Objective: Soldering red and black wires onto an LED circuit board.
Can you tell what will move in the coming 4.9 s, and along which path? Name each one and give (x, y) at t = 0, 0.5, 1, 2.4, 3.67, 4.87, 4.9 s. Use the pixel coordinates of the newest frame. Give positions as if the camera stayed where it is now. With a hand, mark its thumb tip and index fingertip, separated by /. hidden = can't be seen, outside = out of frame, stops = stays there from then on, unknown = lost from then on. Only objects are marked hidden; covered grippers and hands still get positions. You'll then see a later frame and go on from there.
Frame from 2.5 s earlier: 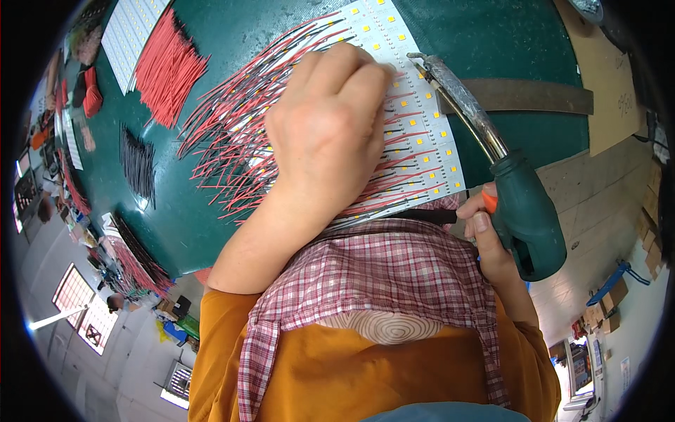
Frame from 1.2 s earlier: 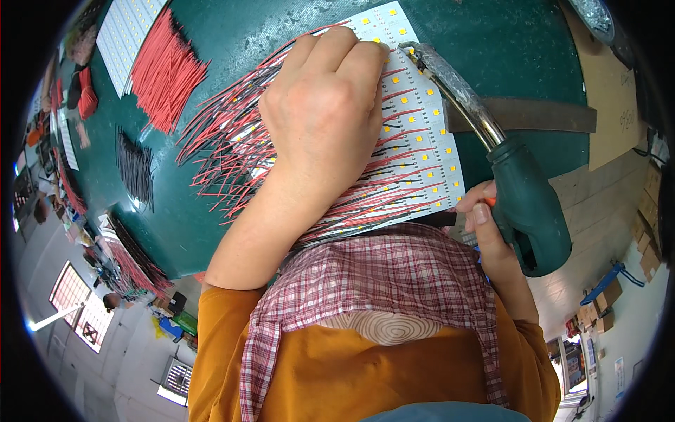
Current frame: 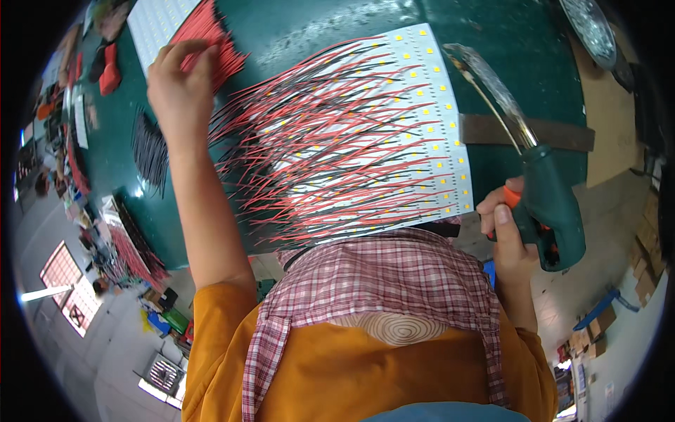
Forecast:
green soldering gun: (539, 166) (534, 172) (540, 176) (523, 163) (521, 146) (552, 159) (550, 159)
red wire: hidden (199, 50) (207, 55) (418, 60) (352, 50) (300, 19) (300, 19)
left hand: (210, 47)/(203, 42) (196, 51)/(194, 46) (206, 55)/(203, 50) (395, 75)/(410, 66) (413, 57)/(416, 51) (147, 112)/(146, 101) (147, 111)/(146, 102)
right hand: (498, 207)/(506, 177) (491, 215)/(500, 184) (497, 218)/(508, 187) (485, 212)/(483, 205) (488, 204)/(483, 192) (514, 199)/(524, 173) (513, 201)/(523, 175)

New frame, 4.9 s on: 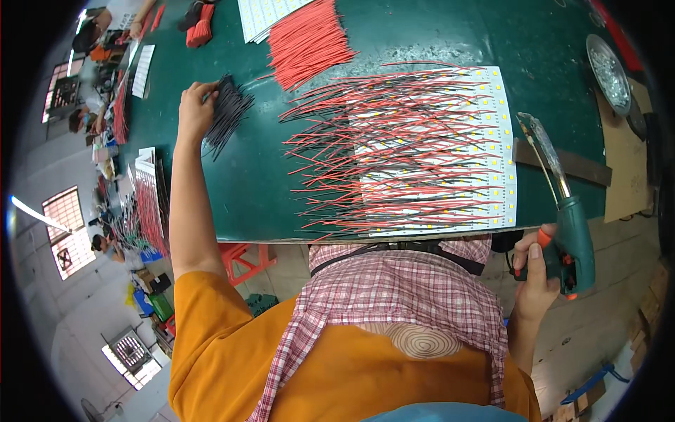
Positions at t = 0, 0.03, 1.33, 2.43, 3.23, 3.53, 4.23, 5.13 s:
green soldering gun: (570, 211) (568, 211) (563, 226) (508, 286) (511, 287) (511, 282) (514, 280) (516, 275)
small bunch of black wires: (218, 91) (220, 90) (233, 88) (474, 199) (473, 201) (473, 198) (475, 193) (478, 185)
left hand: (214, 93)/(216, 83) (214, 92)/(216, 84) (229, 111)/(232, 112) (460, 202)/(470, 196) (456, 208)/(465, 199) (456, 198)/(467, 191) (456, 196)/(467, 187) (457, 188)/(470, 178)
right hand: (535, 245)/(545, 223) (534, 246)/(544, 224) (524, 256)/(537, 233) (480, 296)/(479, 292) (480, 299)/(484, 289) (481, 298)/(490, 280) (481, 294)/(487, 279) (486, 291)/(489, 283)

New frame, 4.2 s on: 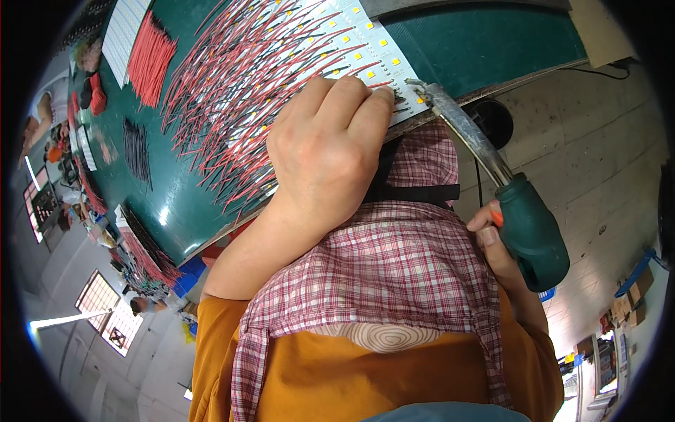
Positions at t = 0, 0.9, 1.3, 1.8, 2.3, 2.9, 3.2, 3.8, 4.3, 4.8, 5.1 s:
green soldering gun: (515, 195) (515, 188) (525, 189) (519, 182) (523, 182) (523, 179) (525, 178) (532, 174) (526, 170) (533, 173) (529, 163)
small bunch of black wires: (398, 98) (395, 85) (397, 87) (387, 70) (392, 74) (382, 60) (386, 61) (390, 63) (379, 46) stops
left hand: (373, 114)/(380, 96) (368, 102)/(376, 81) (372, 108)/(378, 86) (358, 89)/(369, 68) (364, 97)/(374, 73) (350, 83)/(361, 62) (357, 87)/(367, 61) (362, 85)/(370, 66) (352, 72)/(359, 55) stops
right hand: (475, 224)/(477, 204) (480, 220)/(481, 209) (483, 222)/(484, 197) (482, 219)/(483, 196) (486, 222)/(485, 204) (483, 219)/(488, 193) (485, 218)/(489, 197) (490, 220)/(494, 185) (482, 212)/(487, 196) (489, 215)/(492, 190) (485, 211)/(488, 176)

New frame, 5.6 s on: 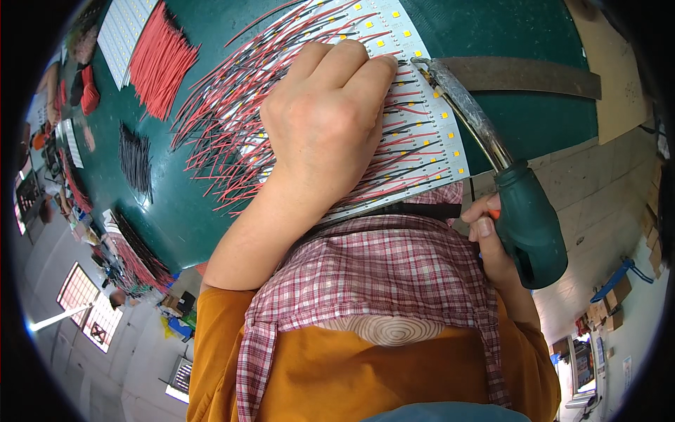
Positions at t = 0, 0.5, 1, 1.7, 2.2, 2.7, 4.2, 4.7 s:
green soldering gun: (515, 183) (520, 181) (512, 171) (540, 169) (526, 159) (521, 163) (537, 150) (527, 133)
few black wires: hidden hidden hidden hidden (125, 142) (123, 149) (394, 45) (389, 23)
left hand: (372, 85)/(385, 69) (369, 89)/(381, 73) (366, 77)/(375, 62) (366, 79)/(370, 68) (123, 153)/(119, 139) (118, 155)/(117, 148) (361, 57)/(379, 48) (359, 48)/(370, 33)
right hand: (472, 217)/(479, 203) (475, 218)/(475, 203) (470, 211)/(468, 202) (489, 207)/(496, 177) (485, 201)/(490, 171) (480, 207)/(475, 203) (497, 200)/(490, 187) (486, 188)/(482, 182)

